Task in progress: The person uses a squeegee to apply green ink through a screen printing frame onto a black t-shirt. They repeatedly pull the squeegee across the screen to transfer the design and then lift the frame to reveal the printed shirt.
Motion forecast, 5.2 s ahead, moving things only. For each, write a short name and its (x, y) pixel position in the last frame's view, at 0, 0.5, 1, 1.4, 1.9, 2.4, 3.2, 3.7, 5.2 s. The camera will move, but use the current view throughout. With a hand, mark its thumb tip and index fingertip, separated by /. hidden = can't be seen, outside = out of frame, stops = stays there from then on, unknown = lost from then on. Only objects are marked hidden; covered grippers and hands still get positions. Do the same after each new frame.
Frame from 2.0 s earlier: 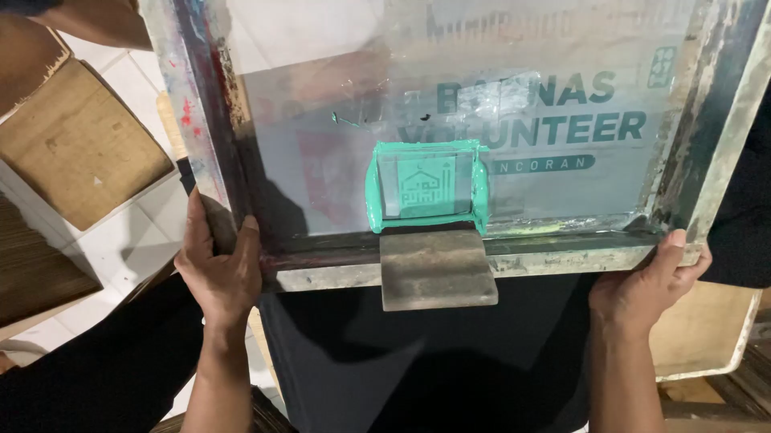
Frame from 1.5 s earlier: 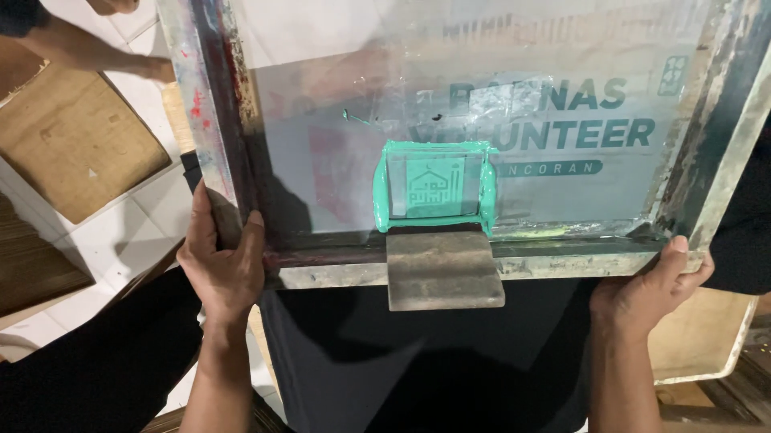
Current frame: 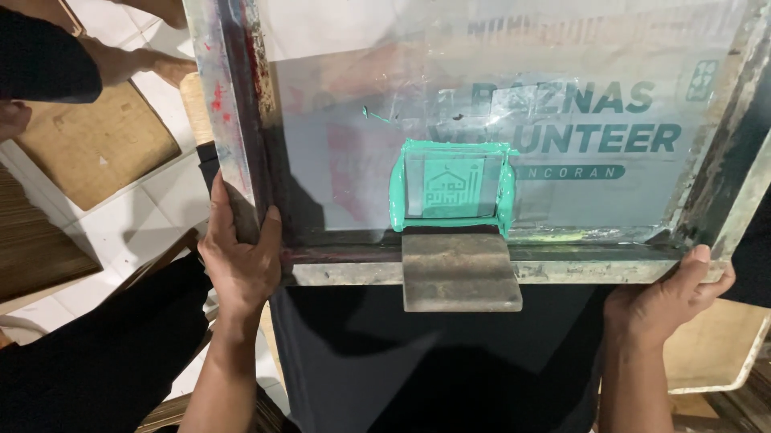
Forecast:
metal screen printing frame: (485, 106) (489, 103) (491, 103) (489, 102) (487, 99) (480, 89) (465, 71) (463, 83) (458, 82)
small grey squeegee: (460, 271) (460, 271) (460, 271) (460, 271) (460, 271) (460, 271) (532, 140) (507, 129) (459, 154)
right hand: (704, 255)/(715, 256) (701, 257)/(708, 265) (698, 257)/(714, 258) (702, 256)/(710, 260) (702, 253)/(707, 266) (709, 273)/outside (548, 174)/(575, 150) (519, 152)/(546, 127) (480, 182)/(477, 150)

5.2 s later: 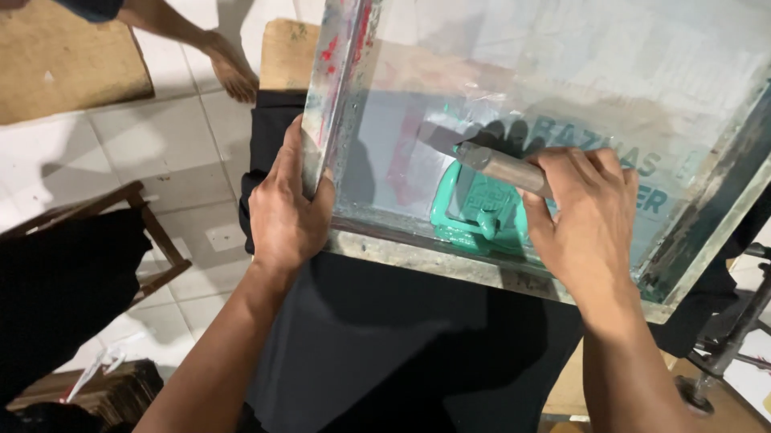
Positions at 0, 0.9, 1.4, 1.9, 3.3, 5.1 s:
metal screen printing frame: (536, 111) (542, 117) (545, 112) (546, 114) (547, 119) outside
small grey squeegee: (512, 171) (510, 247) (518, 185) (512, 208) (487, 271) (487, 271)
left hand: (325, 176)/(297, 117) (319, 176)/(293, 117) (321, 172)/(292, 116) (323, 170)/(294, 115) (321, 173)/(293, 119) outside
right hand: (529, 198)/(535, 171) (534, 259)/(531, 243) (538, 207)/(534, 193) (541, 226)/(527, 201) (676, 221)/(690, 268) unknown

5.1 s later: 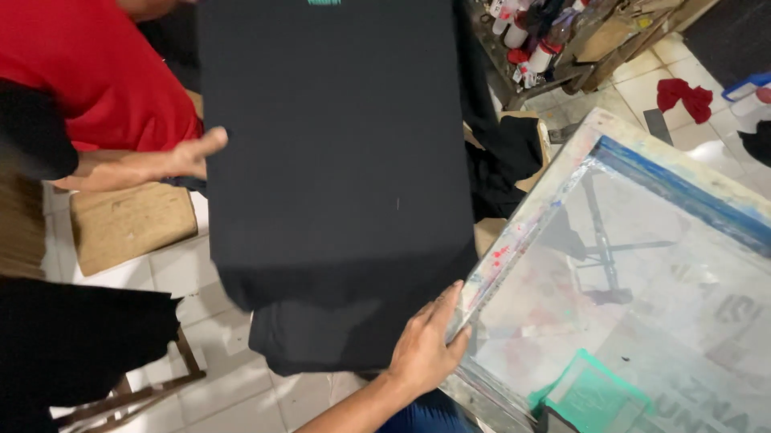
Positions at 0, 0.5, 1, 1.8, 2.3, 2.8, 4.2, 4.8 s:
metal screen printing frame: (638, 307) (521, 216) (442, 159) (397, 127) (395, 134) (397, 142) stops
left hand: (466, 330)/(457, 281) (398, 263)/(399, 222) (316, 201)/(308, 180) (292, 171)/(275, 154) stops

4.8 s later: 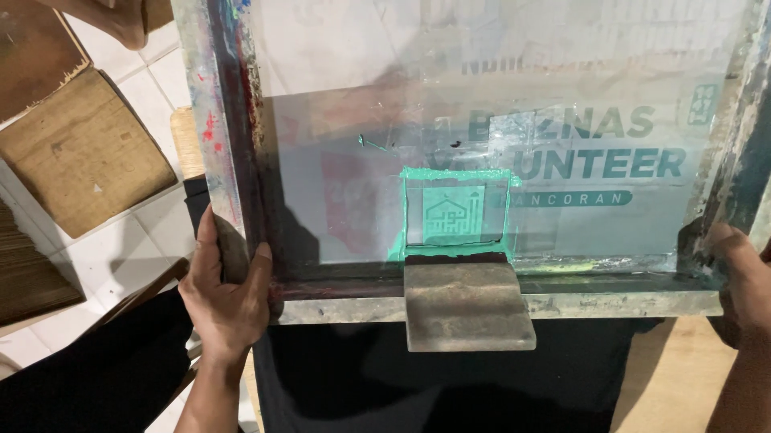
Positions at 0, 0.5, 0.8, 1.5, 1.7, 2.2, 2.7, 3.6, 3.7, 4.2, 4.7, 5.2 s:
metal screen printing frame: (484, 124) (484, 125) (483, 124) (482, 123) (483, 121) (483, 120) (484, 122) (488, 106) (487, 103) (483, 99) (491, 95) (491, 94)
small grey squeegee: (466, 306) (466, 306) (466, 306) (466, 306) (466, 306) (466, 306) (466, 306) (461, 244) (464, 262) (463, 180) (472, 203) (470, 298)
right hand: (710, 231)/(710, 218) (714, 231)/(718, 230) (714, 230)/(751, 241) (713, 225)/(759, 192) (713, 227)/(727, 249) (710, 222)/(691, 216) (714, 228)/(697, 222) (489, 259)/(481, 245) (499, 277)/(486, 260) (492, 200)/(484, 178) (508, 220)/(483, 200) (537, 314)/(567, 239)

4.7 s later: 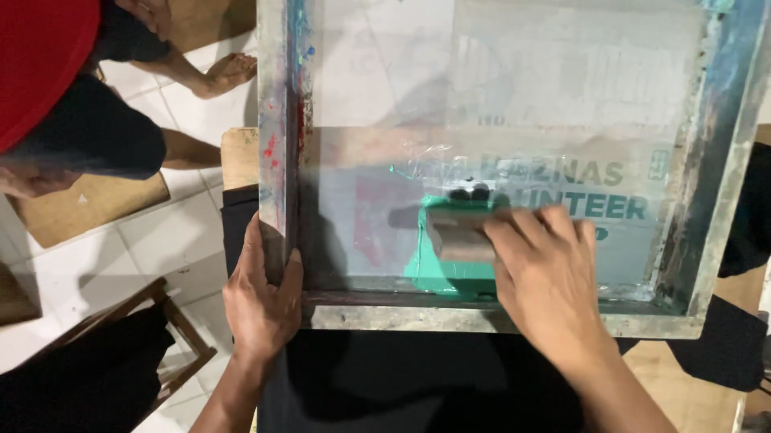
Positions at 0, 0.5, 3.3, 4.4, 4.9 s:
metal screen printing frame: (496, 150) (496, 149) (694, 386) (488, 176) (481, 176)
small grey squeegee: (479, 235) (466, 332) stops
left hand: (292, 256)/(256, 215) (291, 256)/(255, 215) outside/(431, 398) (282, 267)/(248, 226) (280, 267)/(247, 228)
right hand: (508, 251)/(489, 233) (530, 333)/(556, 269) outside (664, 269)/(687, 235) (663, 269)/(705, 237)

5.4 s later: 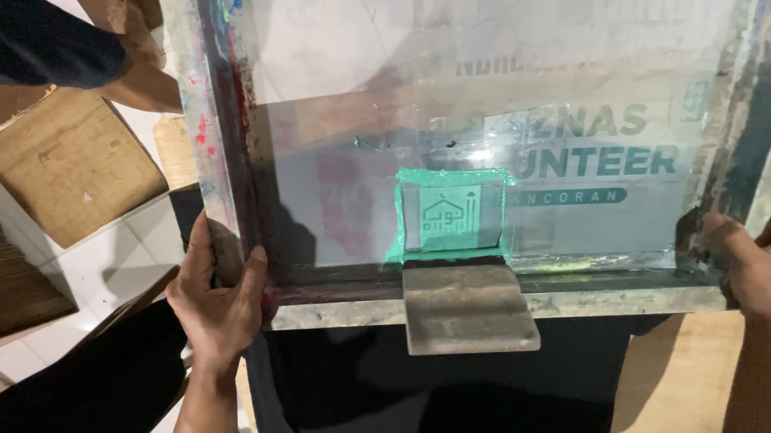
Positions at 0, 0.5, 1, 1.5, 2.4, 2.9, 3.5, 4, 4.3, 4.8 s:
small grey squeegee: (469, 307) (469, 307) (469, 307) (469, 307) (469, 307) (469, 307) (469, 307) (469, 307) (463, 285) (459, 220)

